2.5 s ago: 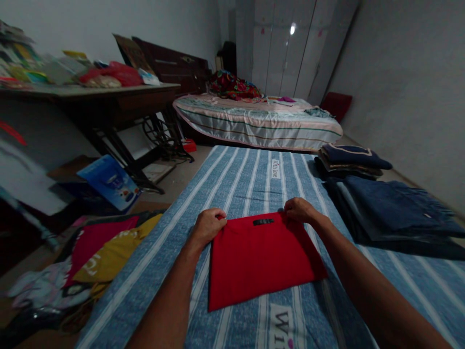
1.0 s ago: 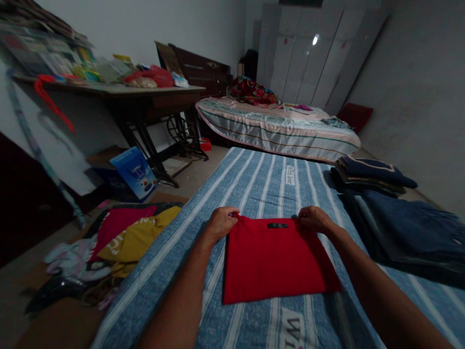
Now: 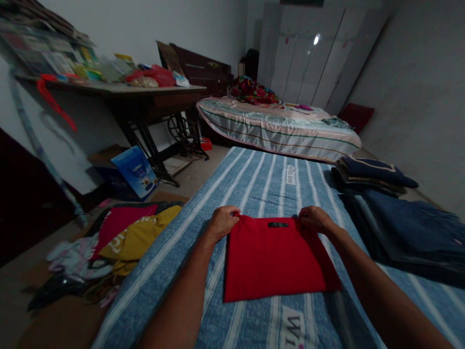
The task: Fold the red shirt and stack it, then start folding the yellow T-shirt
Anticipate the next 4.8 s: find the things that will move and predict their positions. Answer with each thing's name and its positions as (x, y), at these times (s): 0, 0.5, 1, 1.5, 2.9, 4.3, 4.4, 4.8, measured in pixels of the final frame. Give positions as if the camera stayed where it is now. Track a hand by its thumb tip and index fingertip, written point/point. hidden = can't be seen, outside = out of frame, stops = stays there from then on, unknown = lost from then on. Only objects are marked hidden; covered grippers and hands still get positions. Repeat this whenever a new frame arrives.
red shirt: (278, 258) (276, 258) (271, 257) (275, 250) (279, 249) stops
left hand: (236, 219)/(242, 214) (237, 218)/(242, 214) (240, 210)/(240, 208) (300, 214)/(302, 214) stops
right hand: (304, 220)/(299, 221) (301, 218)/(300, 220) (310, 210)/(303, 212) (308, 214)/(302, 210) (312, 211)/(309, 213) stops

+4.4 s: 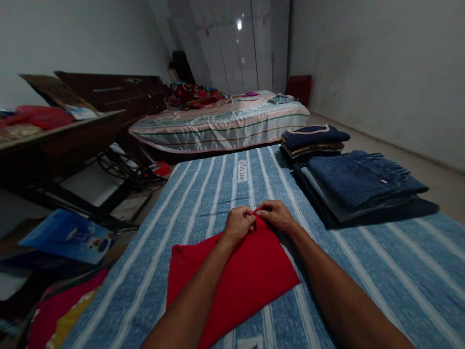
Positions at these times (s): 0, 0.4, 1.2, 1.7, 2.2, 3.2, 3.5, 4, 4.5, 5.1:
red shirt: (234, 276) (235, 276) (235, 276) (235, 277) (236, 278) (240, 277) (244, 278) (242, 277) (235, 282) (228, 282)
left hand: (253, 219)/(255, 219) (254, 218)/(256, 217) (252, 217)/(253, 214) (253, 218)/(253, 216) (253, 223)/(256, 224) (257, 231)/(260, 215) (246, 224)/(249, 216) (230, 243)/(231, 244) (157, 294)/(157, 287) (177, 294)/(183, 294)
right hand: (257, 213)/(258, 215) (257, 213)/(258, 215) (259, 212)/(259, 214) (260, 212)/(260, 214) (260, 211)/(260, 213) (257, 213)/(259, 214) (259, 215)/(261, 215) (260, 215)/(263, 215) (276, 244)/(282, 249) (270, 251)/(277, 256)

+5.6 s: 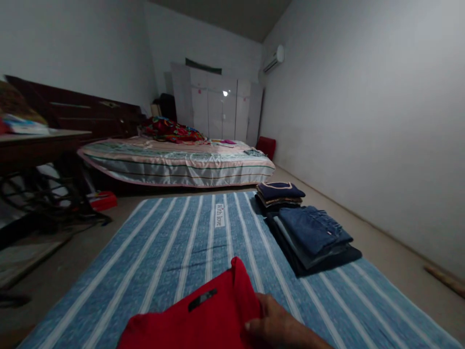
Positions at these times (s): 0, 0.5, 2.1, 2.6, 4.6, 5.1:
red shirt: (200, 327) (232, 254) (279, 189) (284, 193) stops
right hand: (245, 333)/(236, 315) (274, 233)/(269, 228) (275, 187)/(278, 188) (262, 247)/(257, 242) outside (246, 331)/(255, 291)

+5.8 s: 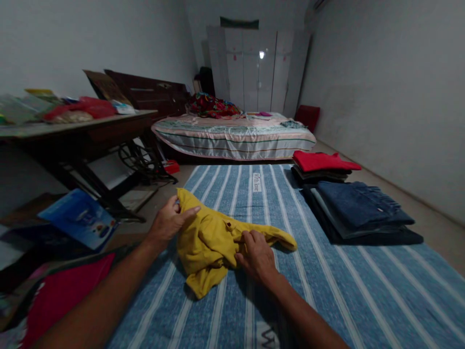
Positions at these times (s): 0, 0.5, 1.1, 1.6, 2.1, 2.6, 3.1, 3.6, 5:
yellow T-shirt: (214, 242) (207, 235) (247, 265) (249, 266) (247, 258) (232, 266) (241, 192) (242, 206) (247, 218)
left hand: (199, 210)/(191, 199) (177, 198)/(177, 192) (214, 225)/(213, 224) (227, 242)/(228, 246) (168, 219)/(168, 220) (172, 222)/(177, 221) (186, 145)/(183, 145) (215, 218)/(212, 220) (198, 233)/(197, 241)
right hand: (241, 255)/(241, 238) (274, 244)/(277, 251) (294, 240)/(299, 249) (284, 244)/(282, 249) (329, 243)/(320, 238) (341, 263)/(340, 279) (284, 146)/(287, 143) (267, 234)/(265, 227) (315, 235)/(311, 233)

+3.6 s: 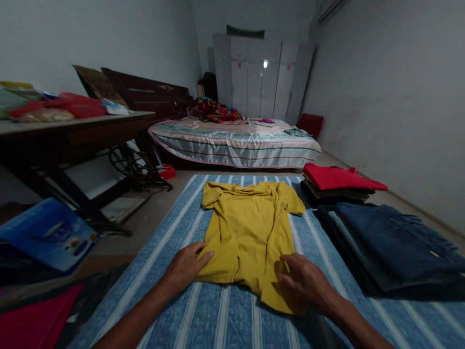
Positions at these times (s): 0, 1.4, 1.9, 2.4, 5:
yellow T-shirt: (248, 233) (258, 260) (262, 288) (259, 297) (241, 248)
left hand: (213, 252)/(209, 252) (189, 287)/(186, 296) unknown
right hand: (282, 278)/(279, 264) (360, 298)/(347, 286) outside outside unknown

